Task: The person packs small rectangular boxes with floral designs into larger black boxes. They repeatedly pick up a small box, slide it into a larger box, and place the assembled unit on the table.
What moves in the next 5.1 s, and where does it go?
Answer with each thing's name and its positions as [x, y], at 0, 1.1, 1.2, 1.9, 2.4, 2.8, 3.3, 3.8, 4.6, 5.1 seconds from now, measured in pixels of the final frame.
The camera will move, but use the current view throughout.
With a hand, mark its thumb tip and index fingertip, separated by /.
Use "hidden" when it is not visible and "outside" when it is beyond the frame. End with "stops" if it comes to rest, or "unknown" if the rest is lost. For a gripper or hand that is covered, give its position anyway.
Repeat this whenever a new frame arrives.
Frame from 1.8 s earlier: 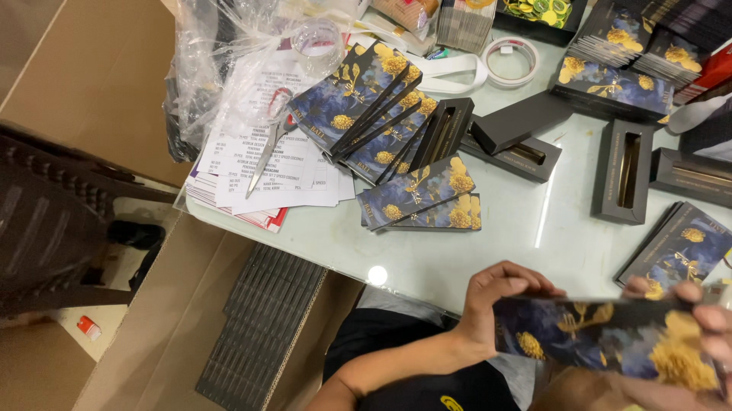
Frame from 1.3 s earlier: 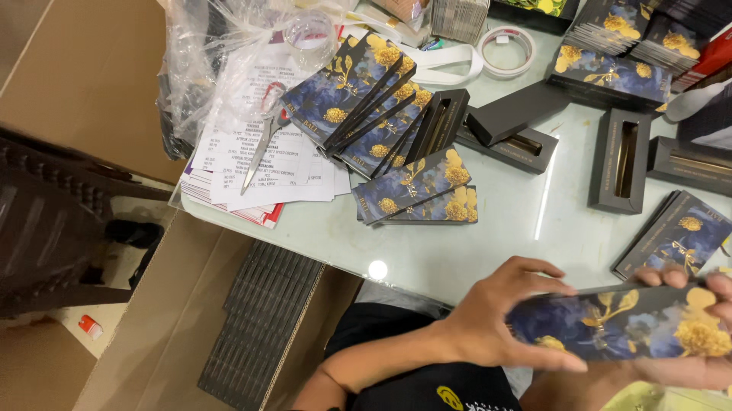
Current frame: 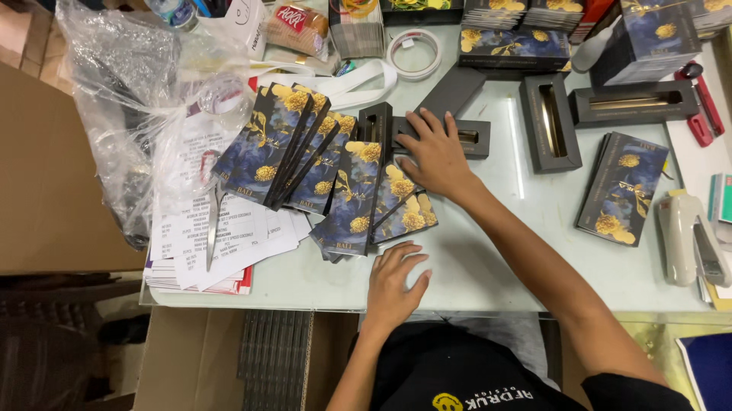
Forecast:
blue floral box sleeve: [624, 188] [624, 188] [624, 188] [624, 188] [635, 192] [653, 263] [445, 251] [453, 256] [433, 276] [449, 291]
black window box with gold insert: [451, 96] [504, 152] [509, 154] [483, 182] [483, 182] [483, 182] [483, 182] [483, 182] [473, 170] [532, 163]
black window box with gold insert: [446, 137] [490, 212] [490, 214] stops
left hand: [429, 273]/[428, 260] [427, 268]/[427, 257] [425, 268]/[424, 257] [424, 275]/[425, 265] [426, 276]/[426, 265] [468, 296]/[464, 258] [465, 272]/[456, 214] [448, 231]/[442, 234] [445, 265]/[422, 229] [447, 275]/[445, 245]
right hand: [399, 161]/[399, 140] [491, 188]/[495, 187] [496, 189]/[500, 187] [566, 174]/[588, 155] [592, 229]/[636, 208] [598, 278]/[622, 265] [445, 308]/[469, 248] [474, 292]/[470, 277] [475, 199]/[500, 158] [562, 182]/[498, 162]

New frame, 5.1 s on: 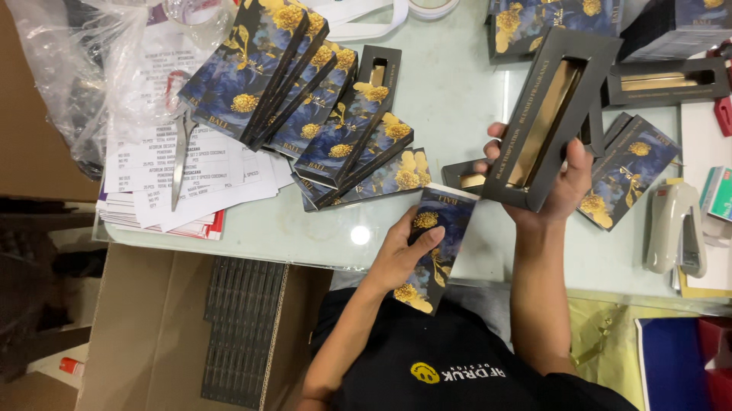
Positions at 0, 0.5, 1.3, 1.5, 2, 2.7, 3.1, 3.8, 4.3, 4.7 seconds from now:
blue floral box sleeve: [435, 249] [435, 256] [399, 189] [401, 187] [440, 201] [459, 225] [459, 230] [460, 234] [455, 237] [463, 240]
black window box with gold insert: [551, 120] [557, 128] [620, 172] [529, 215] [537, 224] [649, 201] [650, 224] [648, 239] [641, 236] [649, 252]
left hand: [439, 232]/[439, 201] [443, 253]/[448, 224] [383, 203]/[360, 166] [386, 210]/[361, 171] [436, 241]/[406, 194] [472, 257]/[469, 195] [477, 257]/[472, 204] [484, 260]/[468, 211] [480, 264]/[461, 210] [485, 272]/[473, 219]
right hand: [580, 144]/[514, 115] [578, 150]/[516, 103] [581, 208]/[567, 147] [492, 254]/[494, 191] [514, 255]/[502, 223] [606, 219]/[614, 167] [605, 225]/[634, 180] [610, 245]/[631, 180] [595, 243]/[614, 180] [624, 259]/[642, 199]

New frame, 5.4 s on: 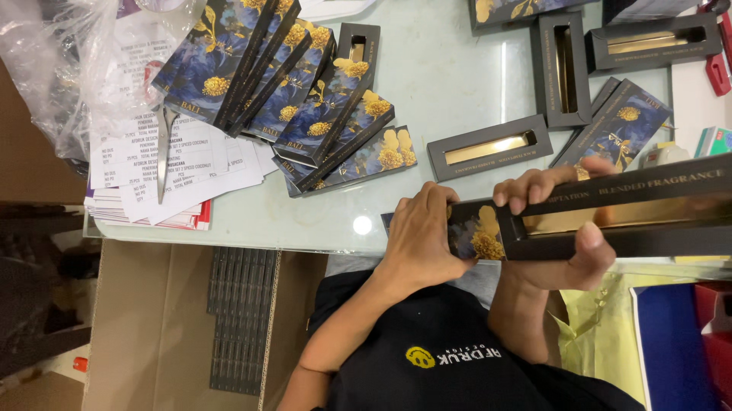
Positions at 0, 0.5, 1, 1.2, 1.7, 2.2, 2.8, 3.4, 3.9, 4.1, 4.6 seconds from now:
blue floral box sleeve: [455, 231] [476, 205] [480, 226] [465, 209] [439, 206] [427, 203] [272, 116] stops
black window box with gold insert: [623, 211] [631, 154] [525, 231] hidden hidden hidden hidden hidden hidden hidden hidden
blue floral box sleeve: [618, 131] [618, 131] [618, 131] [618, 131] [618, 131] [618, 131] [624, 122] [609, 130] [547, 160] [408, 209] [399, 208]
left hand: [474, 255]/[453, 206] [468, 244]/[462, 180] [470, 255]/[474, 198] [470, 229]/[463, 182] [454, 224]/[441, 189] [434, 227]/[430, 172] [391, 155]/[363, 98] [443, 206]/[448, 194] [448, 217]/[444, 175] [453, 233]/[443, 154] [425, 189]/[406, 173]
right hand: [586, 230]/[589, 166] [609, 185]/[608, 111] [537, 233]/[496, 233] [526, 208]/[512, 169] [404, 218]/[392, 154] [445, 175]/[426, 119] [570, 144]/[641, 126] [557, 149]/[646, 130] [514, 195]/[579, 132] [413, 246]/[442, 177] [420, 228]/[427, 191]

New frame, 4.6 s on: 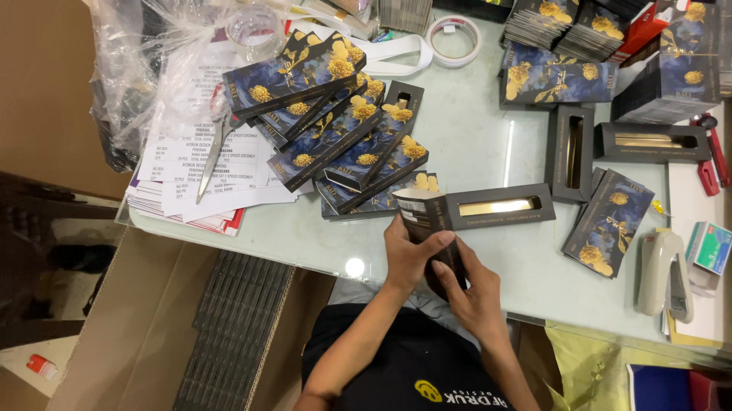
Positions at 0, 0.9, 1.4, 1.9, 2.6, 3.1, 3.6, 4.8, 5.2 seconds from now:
black window box with gold insert: [500, 207] [500, 207] [500, 207] [501, 198] [567, 187] [569, 198] [578, 211] [557, 262] [609, 246]
blue floral box sleeve: [435, 240] [414, 213] [409, 222] [411, 235] [450, 274] [453, 275] [456, 276] [451, 243] [462, 264]
left hand: [449, 232]/[433, 215] [413, 224]/[416, 186] [423, 231]/[403, 199] [415, 236]/[414, 223] [456, 287]/[452, 251] [464, 281]/[459, 244] [460, 274]/[462, 245] [457, 263]/[469, 197] [468, 287]/[478, 235]
right hand: [439, 267]/[450, 234] [413, 279]/[443, 223] [508, 216]/[519, 182] [494, 233]/[523, 189] [560, 195]/[545, 181] [546, 216]/[545, 164] [563, 226]/[545, 187] [530, 295]/[518, 245] [579, 253]/[587, 215]

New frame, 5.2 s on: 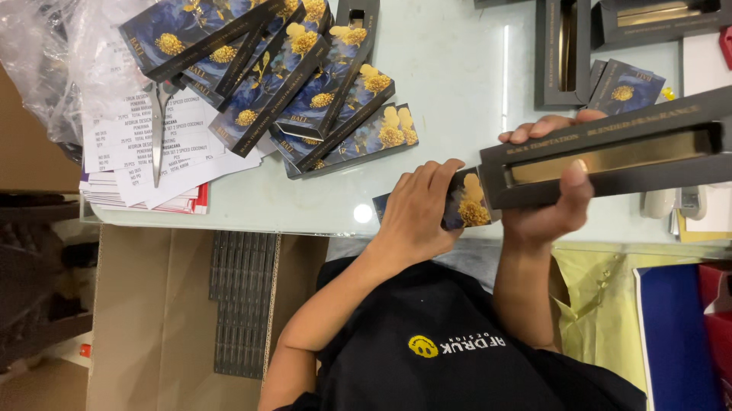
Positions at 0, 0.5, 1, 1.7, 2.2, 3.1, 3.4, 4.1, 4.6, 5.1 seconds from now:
black window box with gold insert: [606, 154] [611, 172] [625, 158] [634, 179] [618, 184] [622, 145] [580, 196] hidden hidden hidden
blue floral box sleeve: [444, 202] [447, 200] [454, 199] [455, 199] [454, 202] [484, 188] [457, 210] [459, 188] [357, 75] [312, 73]
left hand: [457, 224]/[460, 165] [464, 219]/[455, 179] [475, 220]/[462, 173] [470, 221]/[469, 172] [469, 225]/[470, 172] [465, 225]/[457, 169] [452, 235]/[450, 192] [443, 219]/[441, 174] [388, 117]/[324, 39] [321, 81]/[277, 74]
right hand: [572, 167]/[580, 119] [579, 181]/[583, 139] [587, 171]/[579, 126] [588, 204]/[588, 137] [532, 206]/[549, 150] [605, 175]/[629, 92] [650, 239]/[597, 126] outside/[713, 81] [538, 156]/[524, 114] [403, 173]/[392, 156]

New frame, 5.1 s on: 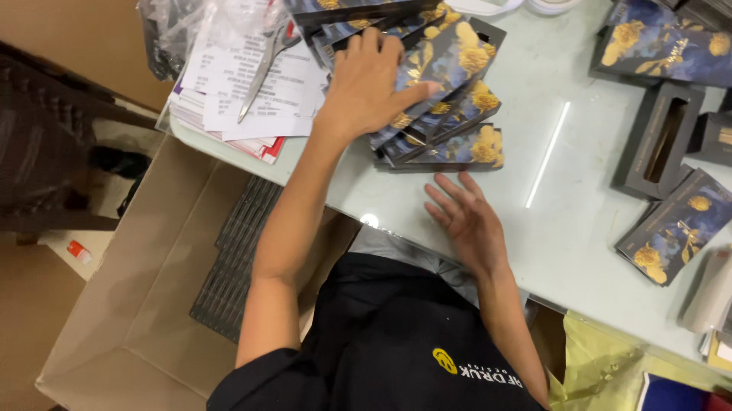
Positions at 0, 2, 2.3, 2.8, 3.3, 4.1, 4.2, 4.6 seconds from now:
blue floral box: [430, 114] hidden hidden [444, 153] [462, 129] [511, 140] [490, 145] [466, 145]
blue floral box sleeve: hidden hidden hidden [463, 130] [465, 101] [506, 118] [497, 127] [474, 123]
blue floral box sleeve: [429, 74] [487, 192] [468, 159] [472, 103] [462, 74] [500, 101] [456, 106] [444, 98]
blue floral box: [452, 119] hidden hidden [444, 179] [471, 152] [516, 161] [493, 163] [466, 164]
left hand: [436, 84]/[395, 64] [512, 182]/[504, 128] [461, 214]/[459, 121] [463, 207]/[432, 103] [493, 178]/[427, 95] [510, 210]/[501, 93] [469, 202]/[494, 114] [455, 205]/[459, 131]
right hand: [467, 194]/[459, 176] [550, 207]/[549, 175] [506, 219]/[526, 168] [547, 193]/[576, 170] [478, 214]/[507, 180] [463, 216]/[469, 183] [452, 232]/[449, 208] [499, 208]/[495, 211]

